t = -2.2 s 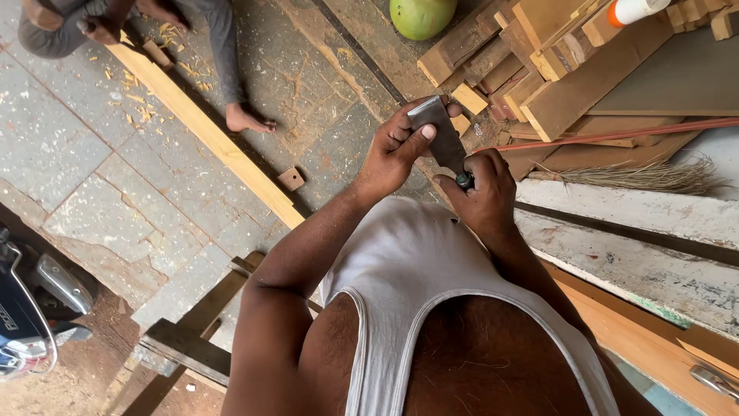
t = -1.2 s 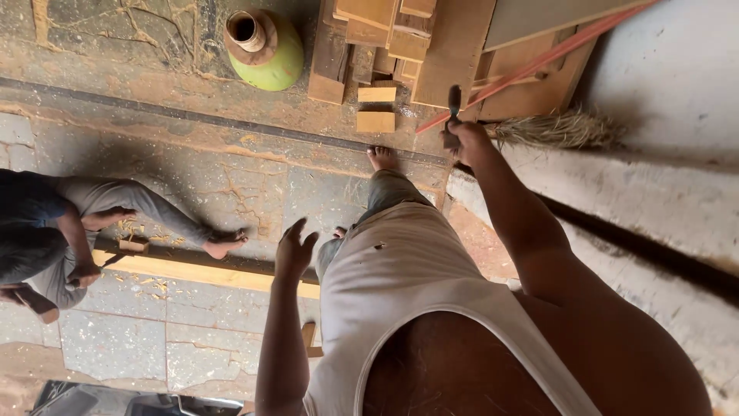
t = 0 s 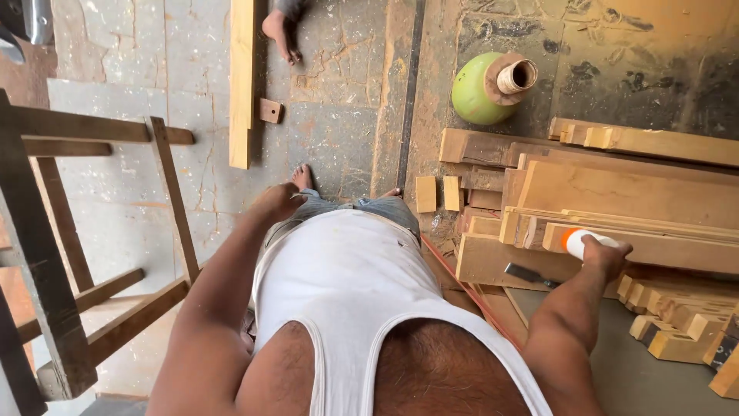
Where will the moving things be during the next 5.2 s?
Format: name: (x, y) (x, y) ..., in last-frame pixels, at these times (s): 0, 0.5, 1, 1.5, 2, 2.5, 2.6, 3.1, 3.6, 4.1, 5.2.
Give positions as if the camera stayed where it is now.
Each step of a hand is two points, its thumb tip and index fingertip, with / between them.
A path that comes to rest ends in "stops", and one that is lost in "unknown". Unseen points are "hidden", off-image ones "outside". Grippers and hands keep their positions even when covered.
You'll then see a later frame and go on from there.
wide chisel with green collar and brown handle: hidden hidden hidden hidden hidden hidden hidden outside outside (176, 25) (157, 92)
white jar with orange base: (583, 243) (407, 163) (291, 179) (219, 166) (161, 96) (126, 106) (124, 102) (110, 89) (83, 16) (42, 14) (54, 73)
white round jar lid: (608, 246) (433, 166) (338, 140) (211, 126) (139, 54) (99, 71) (96, 68) (77, 60) outside outside outside
left hand: (304, 198)/(295, 192) (400, 144)/(405, 130) (267, 139)/(307, 134) (182, 129)/(220, 114) (111, 71)/(151, 59) (75, 92)/(106, 72) (74, 89)/(105, 67) (55, 85)/(84, 61) (10, 10)/outside outside outside/(14, 61)
right hand: (582, 235)/(621, 239) (416, 159)/(430, 144) (336, 175)/(324, 119) (321, 100)/(315, 84) outside outside outside outside outside (225, 83)/(198, 24) (212, 123)/(178, 83)

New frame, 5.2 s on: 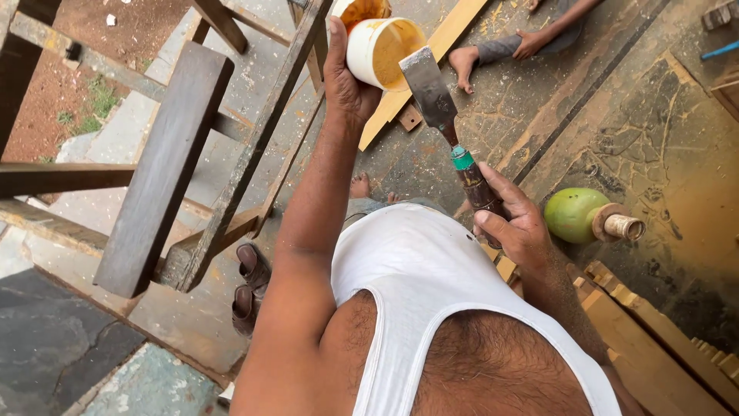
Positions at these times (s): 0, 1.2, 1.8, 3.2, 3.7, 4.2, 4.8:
wide chisel with green collar and brown handle: (460, 155) (243, 201) (268, 171) (437, 160) (569, 181) (623, 194) (685, 195)
white jar with orange base: (383, 52) (199, 275) (227, 224) (384, 198) (442, 231) (505, 203) (540, 233)
white round jar lid: (360, 9) (156, 271) (187, 209) (400, 160) (482, 221) (540, 222) (566, 253)
left hand: (329, 26)/(362, 13) (71, 345)/(96, 300) (108, 267)/(136, 230) (344, 158)/(379, 171) (516, 194)/(525, 225) (574, 155)/(580, 177) (602, 166)/(599, 171)
right hand: (480, 215)/(482, 167) (280, 222)/(260, 196) (302, 197)/(286, 166) (412, 217)/(419, 194) (548, 248)/(525, 210) (596, 221)/(633, 187) (622, 210)/(660, 195)

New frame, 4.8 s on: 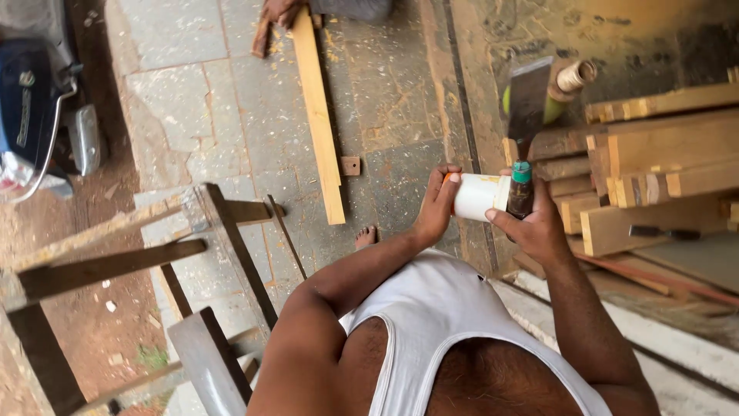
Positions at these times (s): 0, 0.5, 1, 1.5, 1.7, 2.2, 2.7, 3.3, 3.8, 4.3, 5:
wide chisel with green collar and brown handle: (522, 168) (639, 143) (733, 146) outside outside (663, 116) (468, 206) (322, 355) (252, 377) (215, 404) (222, 350)
white jar with orange base: (477, 196) (549, 178) (663, 167) (724, 120) (711, 109) (697, 152) stops
white round jar lid: (506, 199) (540, 198) hidden hidden hidden (711, 156) (711, 156) hidden hidden hidden hidden
left hand: (454, 176)/(459, 170) (563, 154)/(559, 152) (602, 168)/(585, 160) (445, 211)/(434, 218) (458, 213)/(447, 217) (533, 163)/(525, 159) (437, 213)/(415, 186) (289, 405)/(249, 407) outside/(258, 406) (195, 390)/(187, 383) (195, 355)/(195, 352)
right hand: (490, 214)/(508, 176) (588, 190)/(616, 164) (704, 171)/outside outside outside (648, 149)/(657, 140) (471, 207)/(488, 193) (342, 321)/(337, 320) (287, 387)/(269, 368) (250, 413)/(224, 393) (247, 341)/(234, 328)

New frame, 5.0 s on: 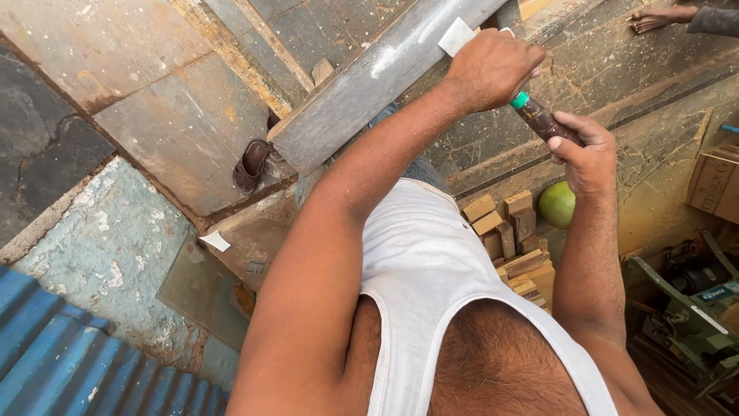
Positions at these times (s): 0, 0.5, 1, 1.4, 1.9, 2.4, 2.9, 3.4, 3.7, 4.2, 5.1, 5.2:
wide chisel with green collar and brown handle: (520, 101) (522, 102) (417, 190) (624, 45) (547, 117) (445, 184) (586, 79) (644, 4) (479, 146) (610, 52) (459, 153) (490, 123)
left hand: (534, 71)/(524, 63) (542, 72)/(533, 59) (430, 159)/(432, 148) (632, 16)/(625, 7) (534, 84)/(541, 74) (440, 148)/(445, 136) (581, 47)/(587, 29) outside (470, 123)/(480, 106) (594, 23)/(604, 9) (454, 115)/(462, 101) (483, 92)/(495, 78)
right hand: (552, 143)/(560, 118) (562, 148)/(570, 124) (477, 217)/(475, 192) (662, 96)/(668, 75) (600, 147)/(597, 120) (507, 200)/(499, 179) (637, 112)/(636, 88) (693, 54)/(697, 32) (535, 174)/(532, 151) (664, 88)/(666, 67) (528, 168)/(520, 147) (555, 147)/(548, 125)

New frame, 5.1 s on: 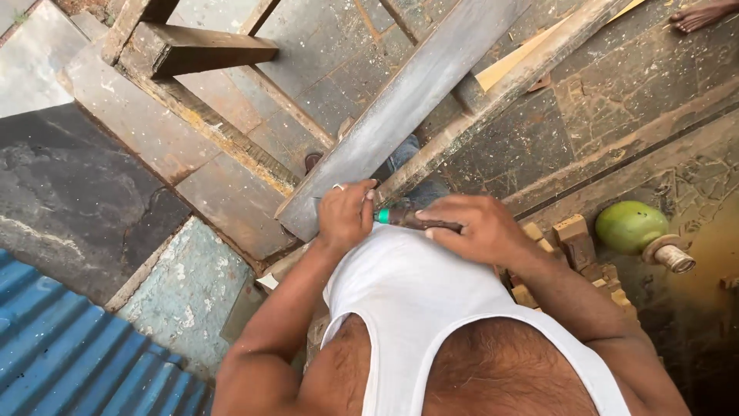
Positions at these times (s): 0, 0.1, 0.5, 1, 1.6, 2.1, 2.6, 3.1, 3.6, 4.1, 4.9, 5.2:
wide chisel with green collar and brown handle: (383, 216) (407, 186) (477, 139) (536, 55) (512, 101) (372, 223) (464, 157) (554, 40) (434, 155) (384, 236) (411, 206) (554, 84)
left hand: (383, 178)/(388, 166) (405, 155)/(412, 143) (461, 112)/(463, 91) (526, 25)/(527, 6) (503, 66)/(505, 54) (365, 189)/(368, 178) (445, 130)/(452, 112) (543, 4)/outside (424, 121)/(430, 106) (379, 193)/(373, 178) (398, 169)/(392, 151) (547, 60)/(549, 38)
right hand: (444, 226)/(434, 207) (465, 205)/(457, 184) (526, 161)/(521, 139) (594, 88)/(594, 66) (571, 121)/(572, 99) (436, 232)/(428, 214) (516, 175)/(512, 155) (615, 68)/(615, 50) (485, 174)/(483, 154) (446, 245)/(435, 228) (470, 232)/(463, 214) (601, 120)/(601, 109)

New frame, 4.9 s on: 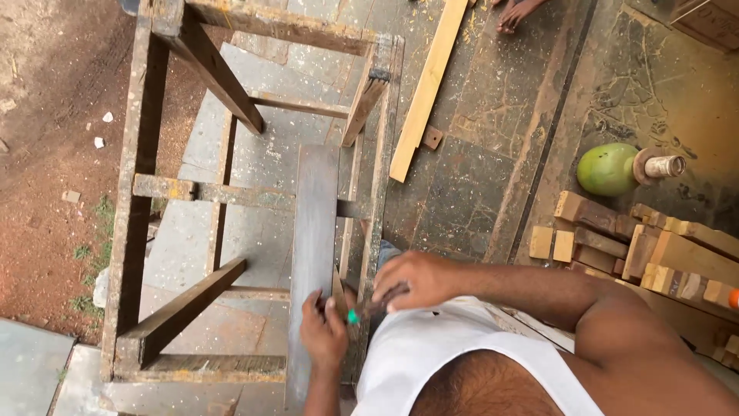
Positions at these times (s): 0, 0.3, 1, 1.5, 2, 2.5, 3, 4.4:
wide chisel with green collar and brown handle: (352, 317) (372, 164) (368, 165) (355, 226) (340, 349) (366, 261) (357, 182) (364, 167)
left hand: (332, 294)/(321, 284) (357, 155)/(347, 144) (354, 152)/(344, 139) (336, 209)/(327, 199) (320, 325)/(307, 317) (347, 238)/(332, 227) (346, 171)/(334, 164) (343, 156)/(333, 148)
right hand: (395, 305)/(382, 296) (413, 161)/(410, 153) (409, 161)/(404, 152) (394, 217)/(387, 209) (382, 326)/(371, 319) (404, 247)/(394, 236) (391, 178)/(385, 166) (401, 162)/(393, 152)

